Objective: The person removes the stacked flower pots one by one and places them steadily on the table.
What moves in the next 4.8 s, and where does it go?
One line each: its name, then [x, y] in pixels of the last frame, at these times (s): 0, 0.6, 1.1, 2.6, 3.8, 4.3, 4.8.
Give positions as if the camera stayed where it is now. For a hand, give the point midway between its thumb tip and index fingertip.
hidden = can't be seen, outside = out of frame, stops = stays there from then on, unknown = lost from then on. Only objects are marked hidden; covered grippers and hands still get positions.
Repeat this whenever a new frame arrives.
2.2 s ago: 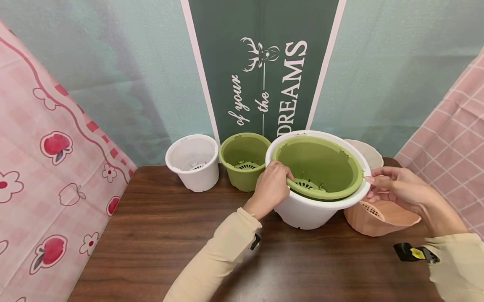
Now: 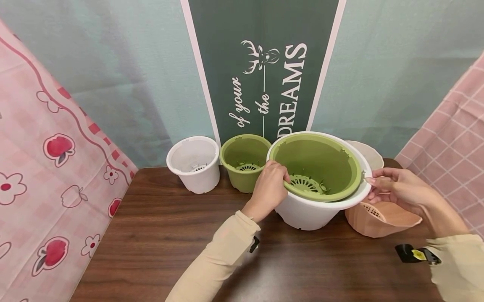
left hand: [288, 187] [287, 185] [287, 184] [294, 180] [284, 169] stops

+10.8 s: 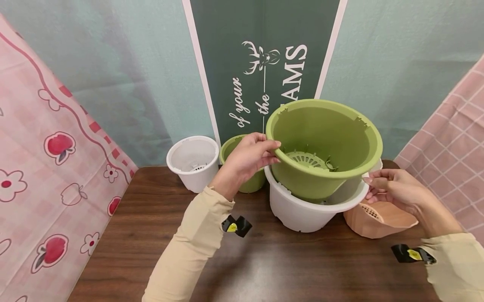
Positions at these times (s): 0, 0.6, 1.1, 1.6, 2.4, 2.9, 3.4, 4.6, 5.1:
large green plastic flower pot: [322, 150] [325, 140] [320, 133] [308, 131] [286, 131] [262, 132] [244, 135] [220, 157] [220, 169]
left hand: [282, 143] [283, 130] [277, 123] [267, 120] [242, 121] [220, 124] [201, 130] [176, 161] [178, 176]

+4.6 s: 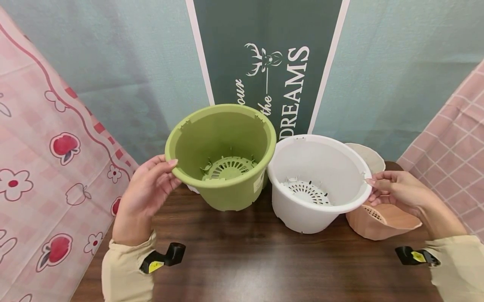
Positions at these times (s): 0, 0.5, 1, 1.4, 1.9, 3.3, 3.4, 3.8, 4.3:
large green plastic flower pot: [222, 157] [222, 169] [219, 175] [219, 184] [222, 196] [220, 202] stops
left hand: [179, 161] [181, 176] [176, 186] [178, 194] [185, 206] [189, 211] stops

